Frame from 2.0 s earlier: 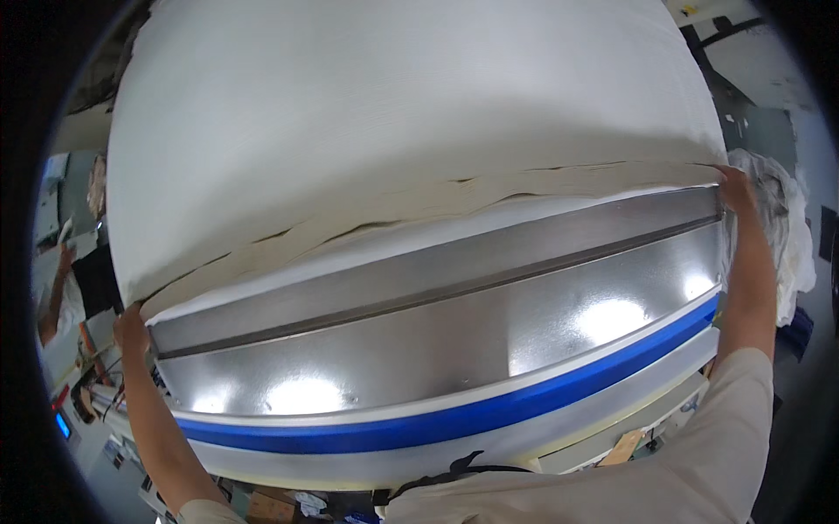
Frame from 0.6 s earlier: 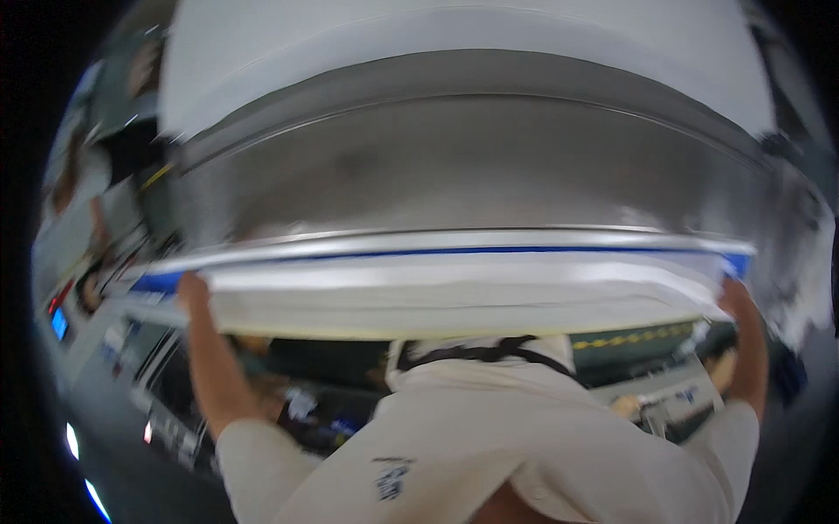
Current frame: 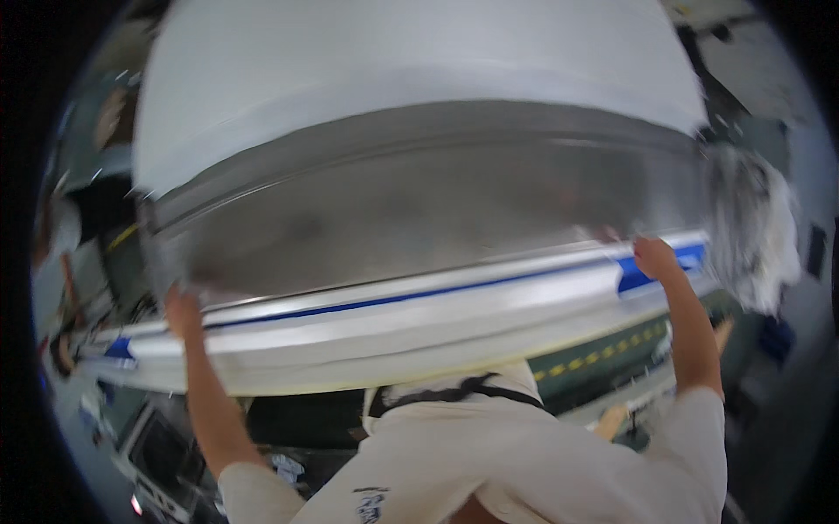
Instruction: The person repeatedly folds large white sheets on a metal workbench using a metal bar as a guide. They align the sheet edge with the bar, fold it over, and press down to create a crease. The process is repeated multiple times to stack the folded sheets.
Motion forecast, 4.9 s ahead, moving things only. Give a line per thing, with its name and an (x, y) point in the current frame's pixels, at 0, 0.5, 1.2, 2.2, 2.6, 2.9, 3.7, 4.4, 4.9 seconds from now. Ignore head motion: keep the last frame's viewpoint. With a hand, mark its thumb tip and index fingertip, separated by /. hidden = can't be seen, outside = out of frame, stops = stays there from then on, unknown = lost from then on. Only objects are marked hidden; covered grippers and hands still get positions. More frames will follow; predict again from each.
long bundle of folded white sheets: hidden hidden (274, 107) (265, 110) (331, 89) (386, 85) (512, 82) (500, 79) (479, 299)
left hand: (186, 291)/(177, 282) (223, 188)/(209, 179) (226, 184)/(210, 173) (187, 156)/(172, 146) (181, 180)/(174, 168) (172, 180)/(174, 162) (150, 184)/(151, 183) (111, 224)/(117, 210) (193, 346)/(193, 348)
right hand: (641, 254)/(638, 251) (327, 106)/(337, 104) (190, 116)/(196, 107) (190, 114)/(197, 108) (233, 116)/(253, 113) (547, 53)/(563, 76) (708, 124)/(706, 122) (761, 171)/(756, 159) (720, 266)/(718, 266)

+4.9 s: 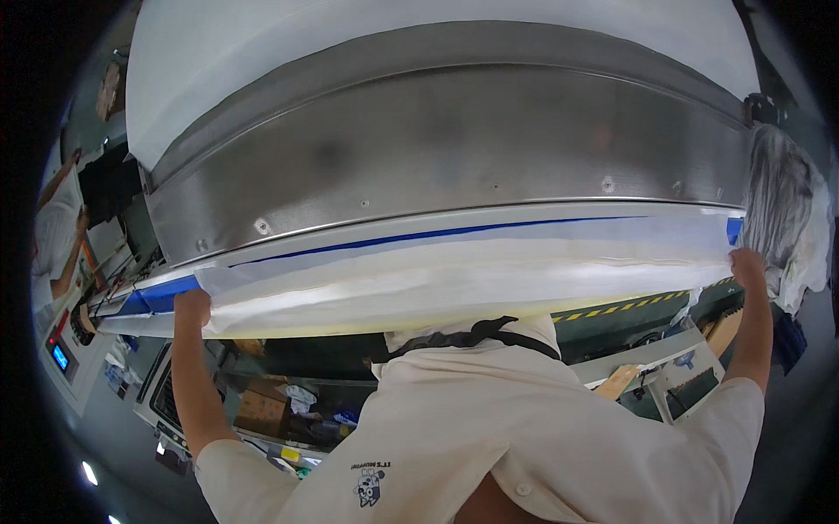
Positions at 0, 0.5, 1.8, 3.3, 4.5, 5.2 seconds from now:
long bundle of folded white sheets: (465, 266) (399, 267) (397, 258) (453, 256) (183, 307) (183, 307)
left hand: (200, 307)/(201, 308) (184, 297)/(184, 298) (205, 296)/(201, 292) (177, 269)/(176, 259) (202, 153)/(190, 146) (174, 152)/(158, 143)
right hand: (739, 260)/(736, 259) (730, 262)/(730, 263) (730, 253)/(729, 253) (682, 258)/(678, 239) (180, 85)/(189, 77) (150, 90)/(158, 82)

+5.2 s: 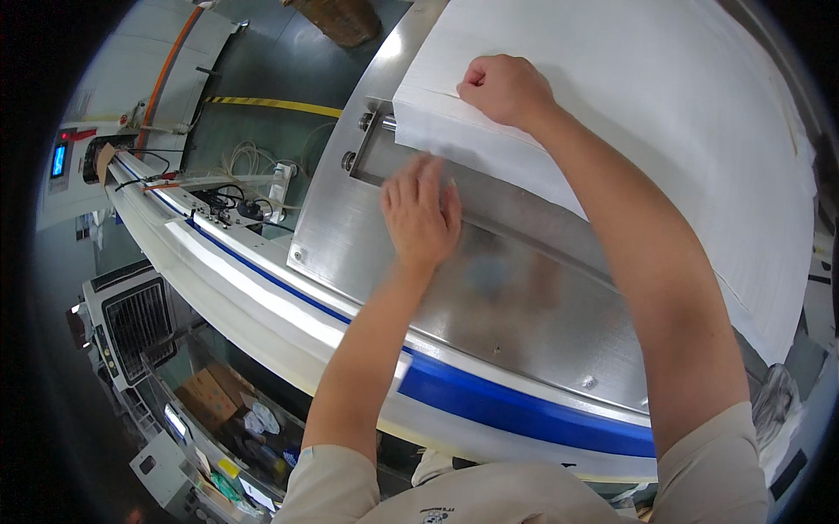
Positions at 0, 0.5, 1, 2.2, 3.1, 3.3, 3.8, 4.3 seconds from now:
long bundle of folded white sheets: (557, 174) (553, 176) (648, 241) (678, 276) (562, 419) (543, 419) (533, 409) (549, 406)
left hand: (447, 188)/(439, 158) (428, 141)/(428, 116) (391, 140)/(405, 117) (337, 108)/(337, 108) (270, 319)/(270, 316) (280, 322)/(276, 315) (263, 279)/(260, 265) (299, 300)/(294, 286)
right hand: (469, 87)/(476, 86) (467, 88)/(475, 88) (717, 272)/(711, 283) (770, 365)/(771, 356) (714, 458)/(713, 456) (704, 459)/(704, 460) (695, 469)/(697, 460) (678, 442)/(680, 432)

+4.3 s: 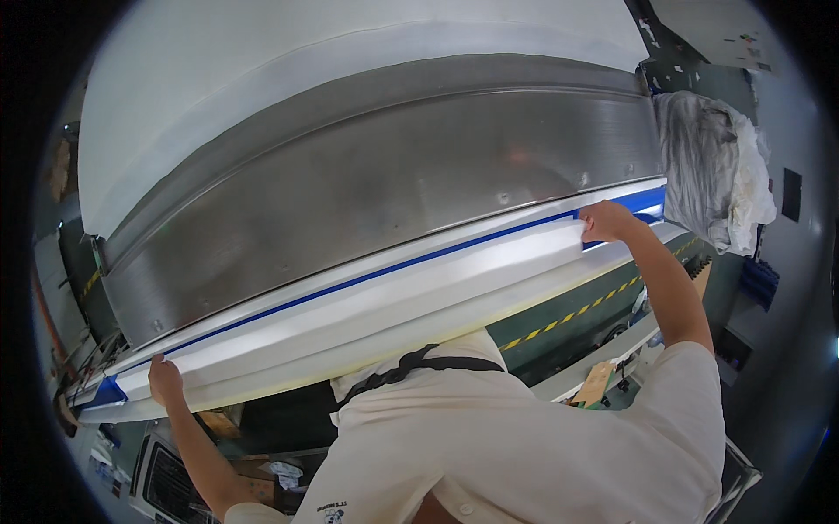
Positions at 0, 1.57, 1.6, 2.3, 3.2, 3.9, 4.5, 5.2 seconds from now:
long bundle of folded white sheets: (380, 299) (113, 364) (113, 364) (113, 364) hidden hidden hidden hidden
long bundle of folded white sheets: hidden (223, 122) (225, 122) (223, 136) (384, 80) (341, 83) (367, 244) (346, 299)
left hand: (163, 362)/(159, 356) (155, 220)/(143, 212) (155, 220)/(142, 212) (119, 201)/(110, 192) (105, 216)/(105, 217) (85, 240)/(88, 231) (110, 343)/(113, 336) (160, 370)/(156, 362)
right hand: (589, 236)/(585, 223) (113, 164)/(118, 157) (113, 164)/(118, 157) (109, 170)/(115, 164) (594, 23)/(606, 45) (653, 61)/(651, 58) (700, 181)/(692, 167) (677, 226)/(676, 227)

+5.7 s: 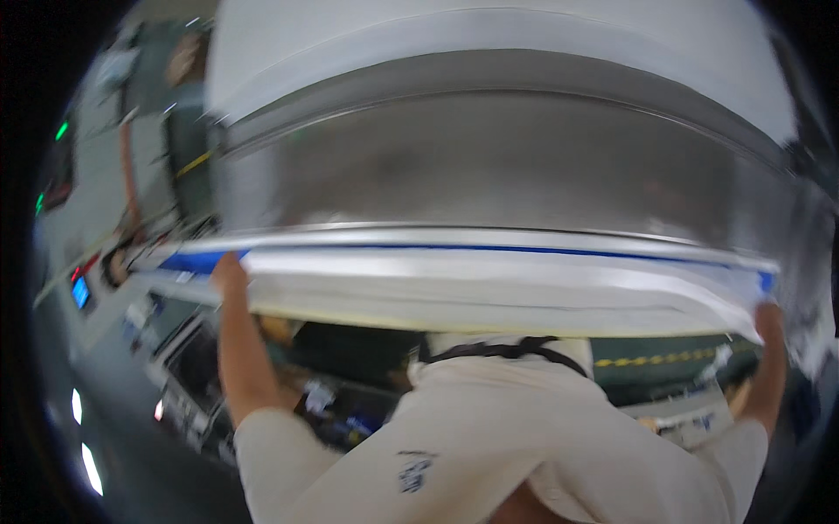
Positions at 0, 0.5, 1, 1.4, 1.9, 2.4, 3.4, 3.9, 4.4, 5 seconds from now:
long bundle of folded white sheets: (498, 278) (519, 272) (421, 263) (421, 263) (421, 263) (421, 263) (421, 263) hidden hidden hidden
left hand: (233, 262)/(231, 257) (261, 242)/(261, 234) (293, 247)/(289, 239) (463, 250)/(461, 238) (426, 324)/(426, 314) (417, 326)/(412, 319) (400, 316)/(395, 305) (410, 316)/(401, 304) (525, 307)/(521, 303) (622, 299)/(614, 295)
right hand: (761, 316)/(761, 316) (732, 309)/(730, 289) (704, 284)/(707, 283) (617, 274)/(621, 271) (476, 341)/(484, 332) (552, 301)/(556, 294) (526, 311)/(530, 303) (549, 346)/(554, 341) (599, 370)/(598, 367) (612, 375)/(615, 373)

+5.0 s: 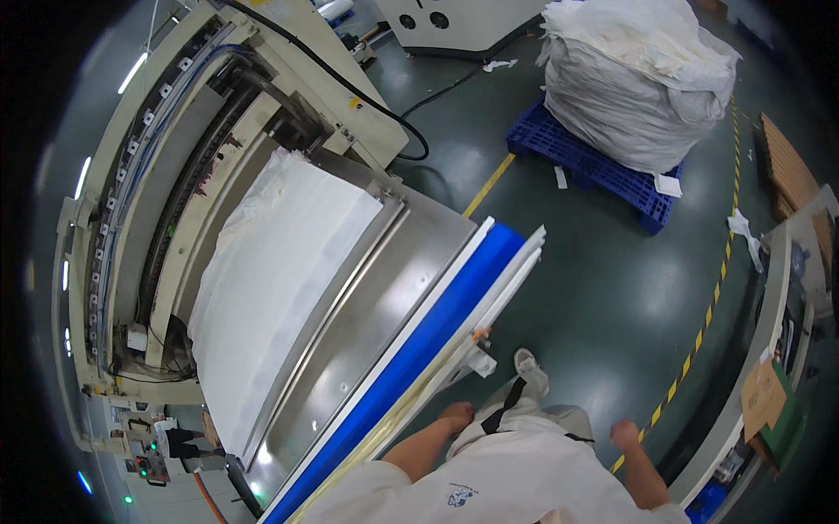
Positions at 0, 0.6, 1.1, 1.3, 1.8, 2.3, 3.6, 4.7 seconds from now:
left hand: (472, 412)/(472, 414) (501, 411)/(501, 412) (545, 420)/(544, 423) (542, 432)/(541, 435) (509, 506)/(508, 506) (471, 511)/(472, 508) (260, 456)/(253, 454) (236, 454)/(227, 450)
right hand: (611, 436)/(616, 430) (627, 354)/(627, 355) (613, 306)/(616, 307) (587, 315)/(588, 314) (509, 409)/(509, 404) (369, 486)/(372, 482) (246, 433)/(249, 430) (232, 436)/(234, 433)

